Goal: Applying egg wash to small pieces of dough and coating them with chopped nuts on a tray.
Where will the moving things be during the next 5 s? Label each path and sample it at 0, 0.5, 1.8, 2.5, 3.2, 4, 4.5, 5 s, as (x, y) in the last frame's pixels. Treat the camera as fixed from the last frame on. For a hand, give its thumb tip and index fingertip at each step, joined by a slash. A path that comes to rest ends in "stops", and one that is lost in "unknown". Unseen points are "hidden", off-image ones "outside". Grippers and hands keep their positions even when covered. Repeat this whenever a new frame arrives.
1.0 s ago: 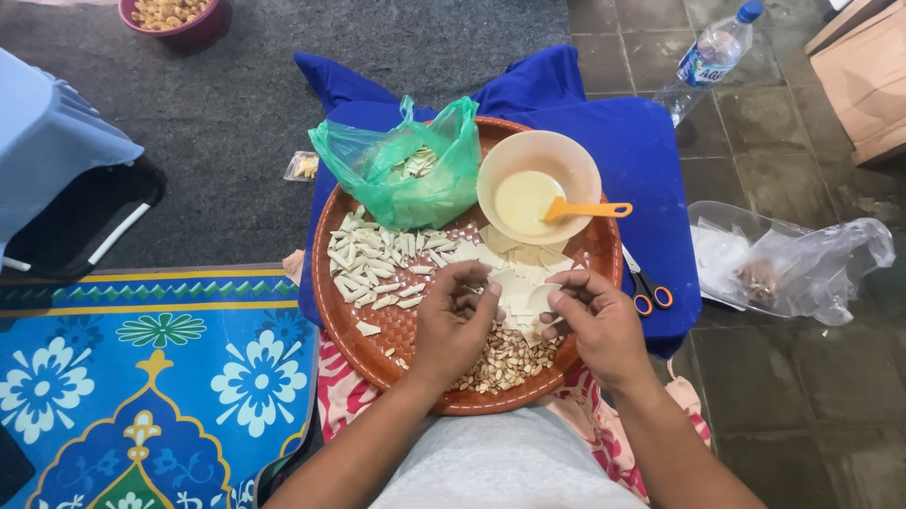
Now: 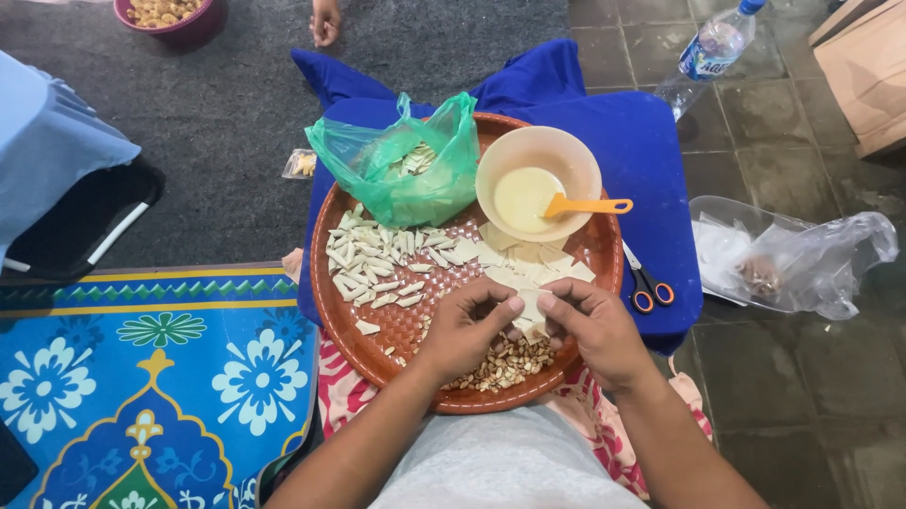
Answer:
small square dough piece: (529, 304) (527, 310) (525, 325) (528, 324) (530, 320) (521, 311) (512, 319) (511, 321)
left hand: (514, 302)/(518, 304) (511, 300)/(516, 307) (507, 331)/(508, 324) (510, 331)/(515, 319) (518, 328)/(522, 320) (507, 308)/(510, 306) (503, 336)/(509, 328) (501, 340)/(509, 328)
right hand: (542, 297)/(534, 296) (542, 301)/(537, 303) (536, 319)/(537, 317) (537, 317)/(536, 319) (541, 309)/(538, 310) (518, 324)/(528, 288) (512, 335)/(518, 298) (512, 339)/(520, 301)

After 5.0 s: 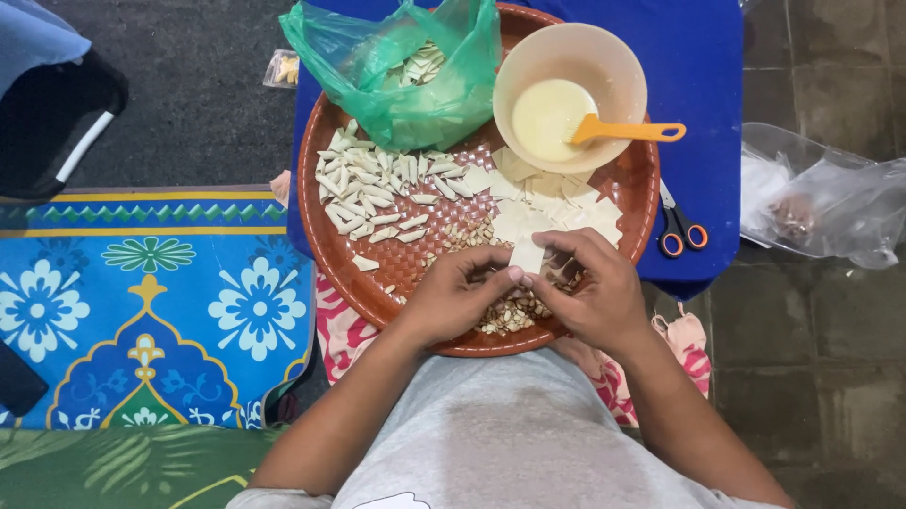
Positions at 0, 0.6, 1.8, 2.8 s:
left hand: (514, 276)/(524, 263) (457, 264)/(460, 248) (486, 287)/(493, 271) (493, 294)/(498, 271)
right hand: (526, 276)/(538, 235) (539, 264)/(536, 232) (586, 220)/(589, 190) (560, 288)/(557, 276)

